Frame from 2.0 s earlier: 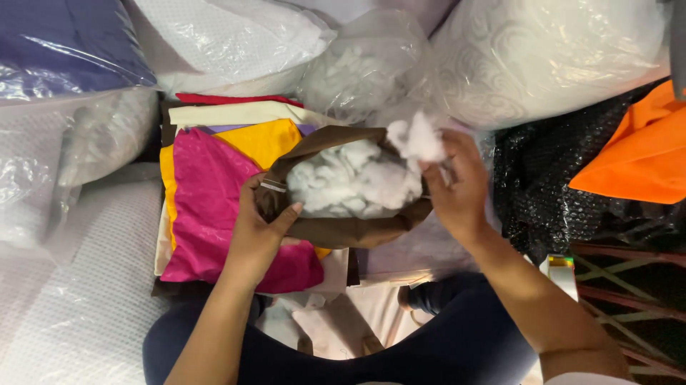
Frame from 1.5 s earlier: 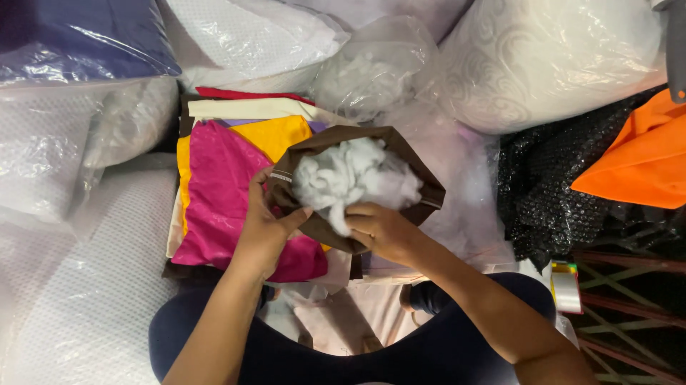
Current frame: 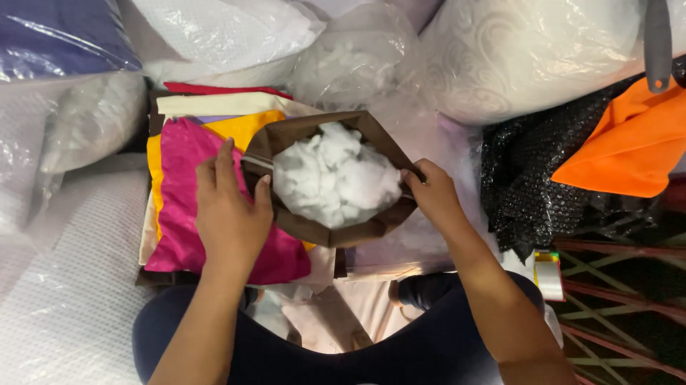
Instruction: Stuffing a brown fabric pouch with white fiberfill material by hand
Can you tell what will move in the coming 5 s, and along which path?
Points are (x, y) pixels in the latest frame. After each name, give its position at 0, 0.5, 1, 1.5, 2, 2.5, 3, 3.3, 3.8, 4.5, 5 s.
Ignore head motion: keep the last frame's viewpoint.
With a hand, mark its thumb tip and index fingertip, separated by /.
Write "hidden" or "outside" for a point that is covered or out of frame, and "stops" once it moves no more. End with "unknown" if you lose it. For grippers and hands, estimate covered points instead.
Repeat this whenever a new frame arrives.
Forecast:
brown fabric pouch: (332, 179) (359, 177) (372, 184) (353, 183) (350, 190) (318, 158) (308, 133) (311, 131) (309, 126) (331, 166) (343, 191)
clear plastic bag of fiberfill: (354, 59) (354, 59) (354, 59) (354, 59) (354, 59) (354, 59) (346, 69) (344, 68) (354, 87) (359, 78) (359, 78)
white fiberfill clump: hidden hidden hidden hidden hidden hidden hidden hidden hidden (443, 93) (322, 166)
left hand: (267, 181)/(229, 140) (373, 224)/(369, 201) (315, 171)/(285, 130) (298, 191)/(260, 151) (279, 175)/(268, 165) (272, 177)/(259, 160) (278, 184)/(265, 166) (276, 182)/(265, 163) (277, 176)/(270, 155) (282, 161)/(260, 147) (280, 163)/(274, 154)
right hand: (402, 172)/(406, 174) (431, 171)/(425, 171) (435, 170)/(433, 171) (434, 162)/(435, 167) (319, 219)/(309, 207) (382, 105)/(375, 102) (338, 66)/(340, 60) (356, 51)/(360, 40) (380, 99)/(381, 87) (441, 96)/(449, 83) (334, 216)/(323, 193)

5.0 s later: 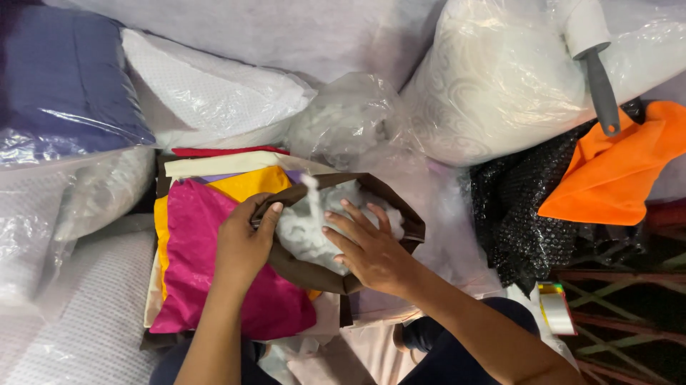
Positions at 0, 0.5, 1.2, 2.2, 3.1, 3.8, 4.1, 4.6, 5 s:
brown fabric pouch: (339, 232) (360, 226) (371, 174) stops
clear plastic bag of fiberfill: (345, 120) (345, 120) (339, 116) (343, 122) (330, 117) (330, 128) (327, 128) (337, 138) (339, 127)
left hand: (280, 206)/(274, 196) (268, 188)/(261, 166) (287, 96)/(289, 100) (307, 120)/(287, 105) (264, 93)/(271, 110) (315, 119)/(268, 85) (261, 139)/(269, 140) (267, 127)/(270, 137) (298, 162)/(306, 134)
right hand: (334, 252)/(322, 231) (408, 197)/(397, 188) (390, 128)/(388, 122) (411, 123)/(393, 134) (350, 182)/(349, 164) (372, 103)/(362, 105) (375, 110)/(394, 102) (408, 126)/(397, 137) (376, 155)/(375, 141)

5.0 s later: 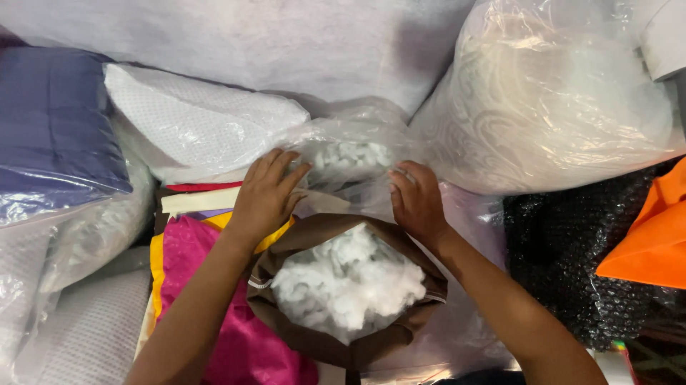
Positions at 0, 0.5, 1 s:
brown fabric pouch: (346, 289) (326, 299) (291, 318)
left hand: (302, 193)/(310, 164) (285, 270)/(274, 232) (273, 248)/(276, 244)
right hand: (391, 184)/(390, 168) (360, 150)/(354, 148) (373, 138)/(372, 141)

